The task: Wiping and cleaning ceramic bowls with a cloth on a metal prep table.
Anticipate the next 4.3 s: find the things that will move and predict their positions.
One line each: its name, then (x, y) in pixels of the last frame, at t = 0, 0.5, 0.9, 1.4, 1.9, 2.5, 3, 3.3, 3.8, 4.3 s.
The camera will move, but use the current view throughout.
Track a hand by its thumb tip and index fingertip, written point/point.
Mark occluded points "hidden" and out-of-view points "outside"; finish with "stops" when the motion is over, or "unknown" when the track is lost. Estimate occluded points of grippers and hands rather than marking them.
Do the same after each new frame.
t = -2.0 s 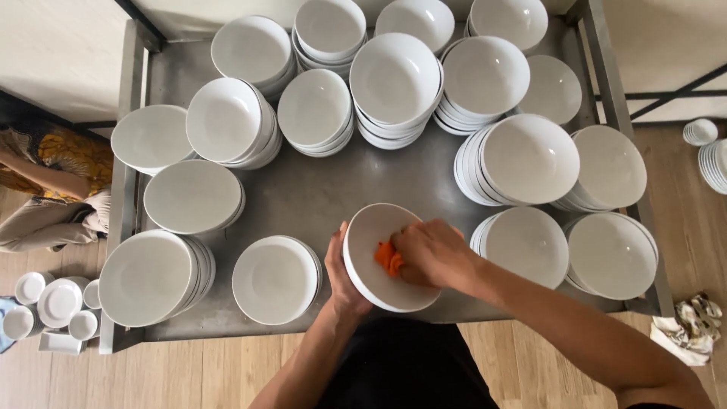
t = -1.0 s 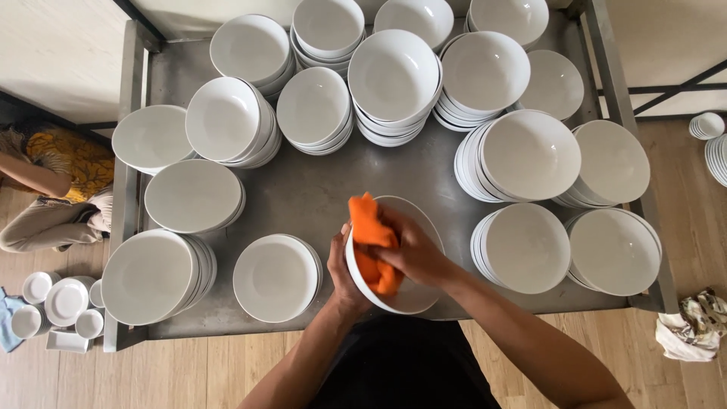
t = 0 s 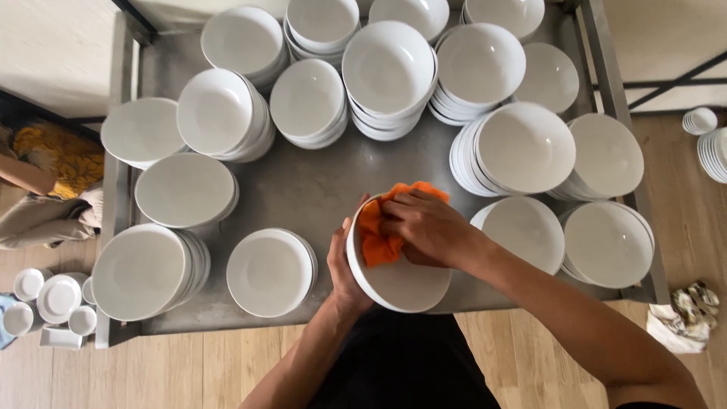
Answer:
orange cloth: (389, 224) (393, 276) (387, 230) (401, 295) (382, 227) (381, 255) (411, 221) (434, 192) (462, 165) (380, 218)
white ceramic bowl: (399, 253) (395, 249) (394, 252) (395, 252) (397, 258) (379, 242) (375, 236) (391, 250) (394, 229) (384, 222)
left hand: (339, 213)/(373, 200) (353, 231)/(350, 196) (349, 233)/(353, 188) (349, 238)/(351, 199) (338, 216)/(380, 200) (322, 230)/(321, 204) (323, 237)/(317, 211) (361, 279)/(344, 191) (409, 261)/(369, 210) (393, 254)/(380, 252)
right hand: (396, 229)/(387, 231) (392, 278)/(372, 265) (386, 219)/(389, 206) (406, 299)/(387, 297) (413, 247)/(377, 238) (397, 270)/(380, 276) (411, 223)/(394, 224) (430, 189)/(416, 201) (484, 158)/(471, 148) (374, 258)/(350, 223)

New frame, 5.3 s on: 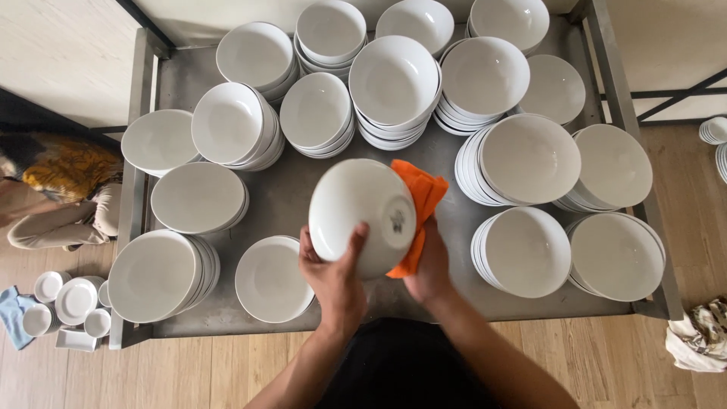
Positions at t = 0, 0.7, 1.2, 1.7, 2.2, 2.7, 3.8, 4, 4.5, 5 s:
orange cloth: (420, 210) (376, 237) (376, 220) (389, 213) (413, 235) (426, 252) (370, 263) (394, 294) (413, 284) (397, 262)
white ceramic bowl: (362, 218) (358, 222) (373, 216) (385, 259) (367, 237) (372, 227) (394, 236) (396, 241) (367, 218) (358, 221)
left hand: (362, 223)/(337, 229) (325, 195)/(340, 208) (319, 214)/(359, 236) (358, 228)/(380, 267) (320, 213)/(329, 202) (323, 208)/(363, 204) (346, 222)/(354, 196) (354, 222)/(358, 191) (305, 200)/(337, 190) (353, 280)/(355, 279)
right hand: (418, 212)/(404, 207) (357, 290)/(350, 254) (360, 264)/(350, 221) (377, 179)/(392, 211) (396, 180)/(418, 229) (422, 209)/(435, 240) (372, 275)/(363, 281) (402, 293)/(407, 306) (408, 240)/(409, 220) (393, 231)/(386, 220)

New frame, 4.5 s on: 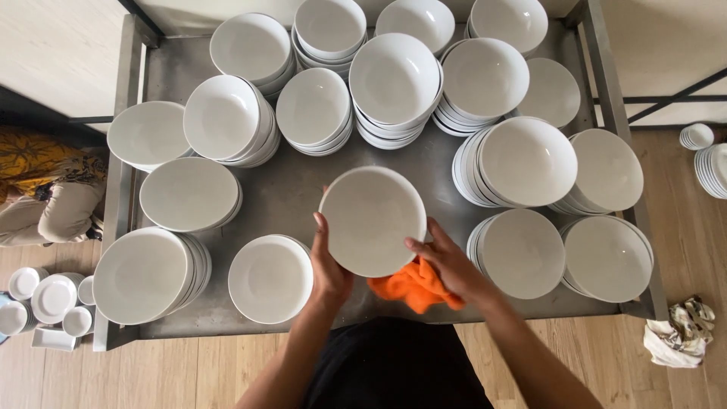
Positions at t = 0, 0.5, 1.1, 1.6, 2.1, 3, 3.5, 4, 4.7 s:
orange cloth: (416, 286) (396, 263) (337, 235) (330, 236) (376, 165) (364, 137) (376, 121) (396, 117) (394, 116)
white ceramic bowl: (373, 220) (356, 222) (282, 201) (272, 198) (277, 190) stops
white ceramic bowl: (394, 78) (394, 78) (394, 78) (394, 78) (394, 78) (385, 81) (385, 59) (400, 50) (399, 53)
left hand: (309, 201)/(339, 191) (356, 283)/(357, 282) (339, 348)/(366, 339) (327, 342)/(358, 355) (319, 335)/(344, 375) (316, 331)/(340, 362) (317, 330)/(347, 358) (150, 341)/(138, 347) (113, 322)/(102, 326)
right hand: (411, 242)/(411, 222) (393, 232)/(385, 221) (321, 204)/(318, 198) (309, 196)/(319, 189) (348, 145)/(357, 122) (368, 96)/(368, 106) (411, 69)/(404, 81) (425, 54)/(429, 82) (412, 59)/(422, 75)

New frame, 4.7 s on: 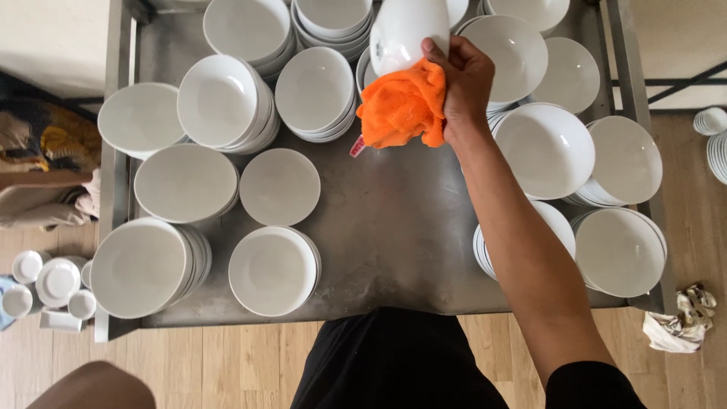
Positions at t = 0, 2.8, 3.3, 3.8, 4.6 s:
orange cloth: (402, 106) (417, 88) (417, 78) (409, 98) (442, 253)
white ceramic bowl: (409, 34) (428, 29) (425, 30) (423, 32) (375, 214)
right hand: (423, 42)/(434, 61) (459, 30)/(479, 64) (447, 88)/(453, 83) (448, 27)/(454, 55) (400, 267)/(372, 263)

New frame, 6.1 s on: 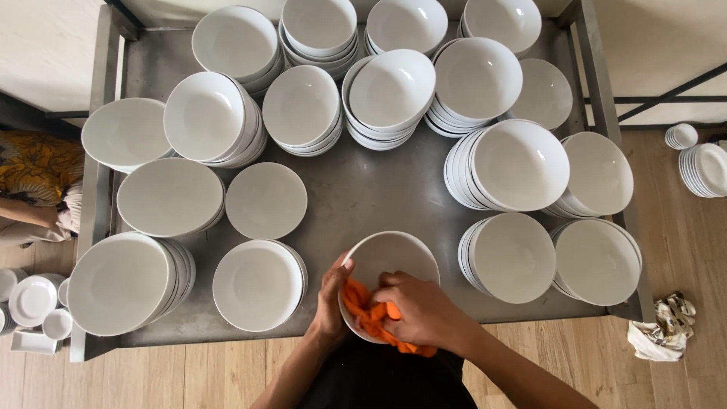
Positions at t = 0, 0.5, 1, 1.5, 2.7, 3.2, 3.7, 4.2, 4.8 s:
orange cloth: (375, 314) (386, 242) (360, 290) (362, 267) (354, 278) (380, 234) (369, 305) (356, 252) (384, 273)
white ceramic bowl: (389, 286) (387, 272) (390, 278) (391, 279) (383, 277) (389, 272) (384, 275) (381, 270) (391, 277)
left hand: (353, 255)/(371, 254) (354, 240)/(374, 242) (343, 255)/(361, 264) (339, 256)/(371, 258) (338, 247)/(362, 235) (361, 248)/(368, 227) (355, 250)/(367, 225) (332, 245)/(352, 261) (350, 251)/(371, 240)
right hand: (382, 325)/(385, 315) (403, 244)/(395, 237) (354, 309)/(347, 279) (363, 265)/(360, 250) (348, 274)/(348, 263) (398, 251)/(392, 233) (368, 309)/(355, 304) (371, 254)/(357, 255) (409, 287)/(398, 275)

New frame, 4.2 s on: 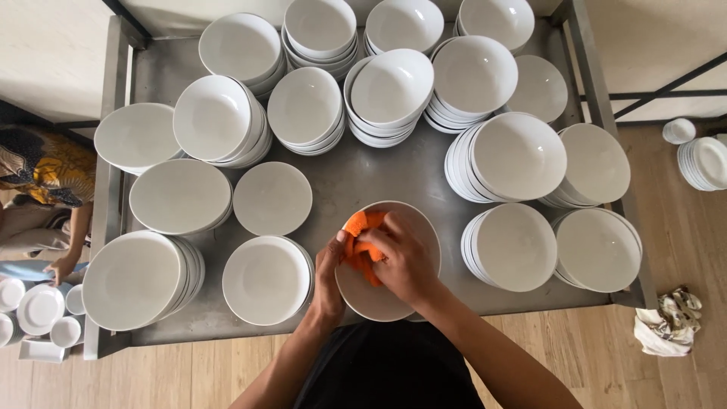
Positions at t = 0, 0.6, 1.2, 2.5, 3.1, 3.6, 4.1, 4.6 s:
orange cloth: (362, 242) (390, 263) (472, 240) (447, 224) (453, 281) (391, 255) (392, 269) (375, 273)
white ceramic bowl: (387, 260) (397, 265) (379, 256) (374, 251) (381, 256) (382, 255) (393, 245) (392, 238)
left hand: (339, 236)/(358, 252) (356, 240)/(376, 231) (334, 230)/(360, 225) (330, 227)/(353, 223) (335, 240)/(370, 232) (339, 222)/(370, 219) (349, 230)/(372, 228) (352, 224)/(349, 251)
right hand: (377, 244)/(364, 244) (414, 276)/(403, 265) (507, 182)/(496, 207) (478, 252)/(484, 244) (444, 272)/(455, 214) (390, 269)/(380, 223) (386, 330)/(375, 270) (365, 299)/(359, 290)

